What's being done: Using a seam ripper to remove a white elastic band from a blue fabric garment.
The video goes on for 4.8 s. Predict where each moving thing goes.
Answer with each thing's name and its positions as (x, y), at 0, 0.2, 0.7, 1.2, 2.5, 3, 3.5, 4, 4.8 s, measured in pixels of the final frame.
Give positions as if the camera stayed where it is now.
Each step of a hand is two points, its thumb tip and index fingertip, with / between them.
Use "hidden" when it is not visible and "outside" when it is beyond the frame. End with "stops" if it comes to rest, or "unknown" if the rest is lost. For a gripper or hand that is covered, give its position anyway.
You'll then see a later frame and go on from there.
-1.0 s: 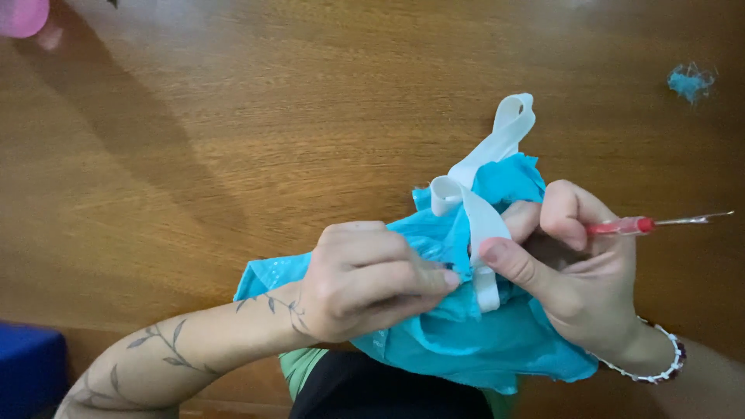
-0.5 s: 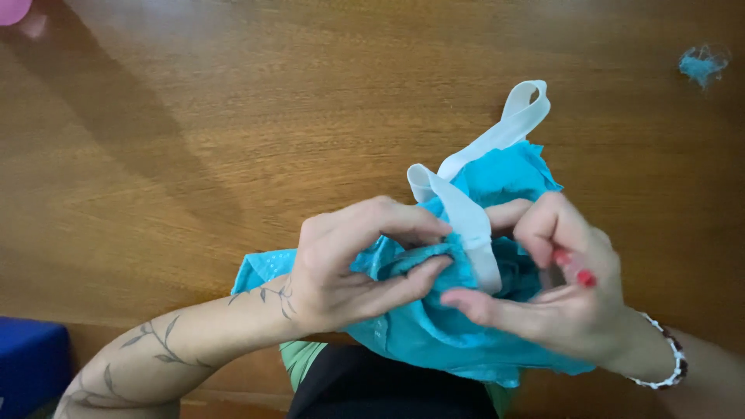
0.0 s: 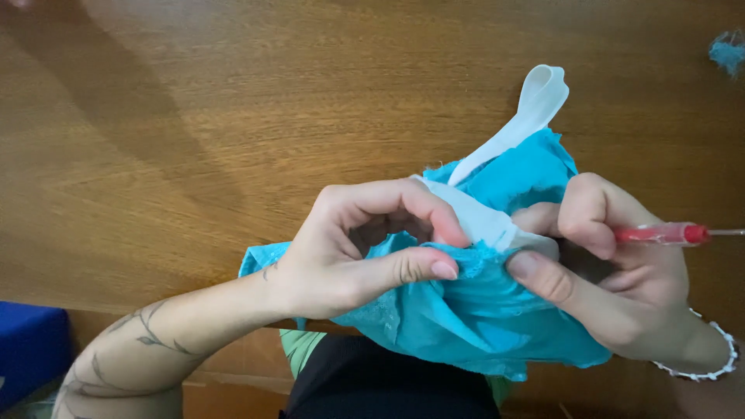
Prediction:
blue fabric garment: (471, 297) (470, 299) (472, 303) (485, 285) (471, 221) (464, 218) (463, 222) (474, 229) (478, 232)
white elastic band: (463, 204) (464, 203) (464, 202) (501, 162) (418, 189) (416, 192) (418, 196) (425, 200) (400, 183)
red-handled seam ripper: (675, 234) (675, 237) (656, 212) (574, 354) (665, 247) (630, 251) (645, 235) (598, 276) (621, 261)
left hand: (449, 271)/(454, 242) (450, 274)/(455, 241) (453, 277)/(454, 262) (475, 343)/(491, 223) (455, 275)/(462, 257) (452, 274)/(465, 274) (443, 278)/(469, 276) (457, 284)/(477, 274) (458, 277)/(470, 276)
right hand: (522, 264)/(593, 259) (517, 273)/(595, 262) (509, 266)/(591, 255) (506, 253)/(568, 325) (511, 252)/(602, 258) (545, 258)/(585, 262) (680, 257)/(658, 260) (654, 279)/(635, 271) (664, 272)/(658, 239)

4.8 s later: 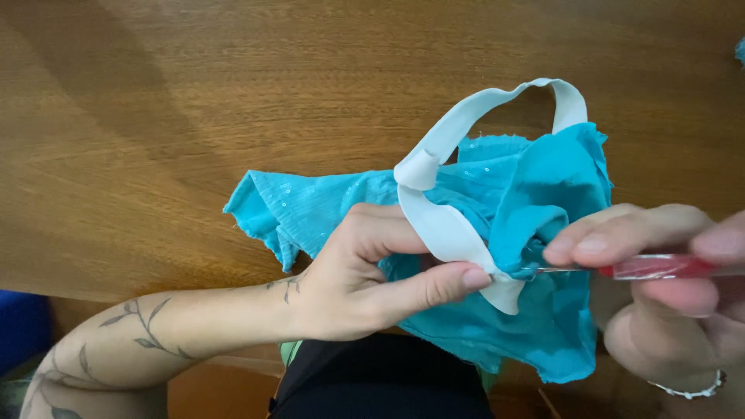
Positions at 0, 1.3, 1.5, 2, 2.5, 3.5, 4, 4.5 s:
blue fabric garment: (501, 233) (507, 251) (501, 240) (496, 236) (509, 234) (505, 230) stops
white elastic band: (417, 175) (410, 143) (395, 142) (390, 149) (394, 164) (394, 175) stops
red-handled seam ripper: (646, 268) hidden hidden hidden outside (652, 258) (644, 262) (633, 266)
left hand: (477, 280)/(488, 279) (474, 263)/(433, 269) (481, 268)/(430, 249) (450, 223)/(464, 254) (437, 222)/(469, 250) (444, 253)/(496, 280) (442, 256)/(501, 259) (446, 259)/(510, 261)
right hand: (692, 281)/(691, 247) (595, 174)/(561, 188) (582, 210)/(554, 177) (554, 204)/(539, 209) outside (680, 277)/(703, 247) (672, 278)/(690, 246) (655, 279)/(679, 253)

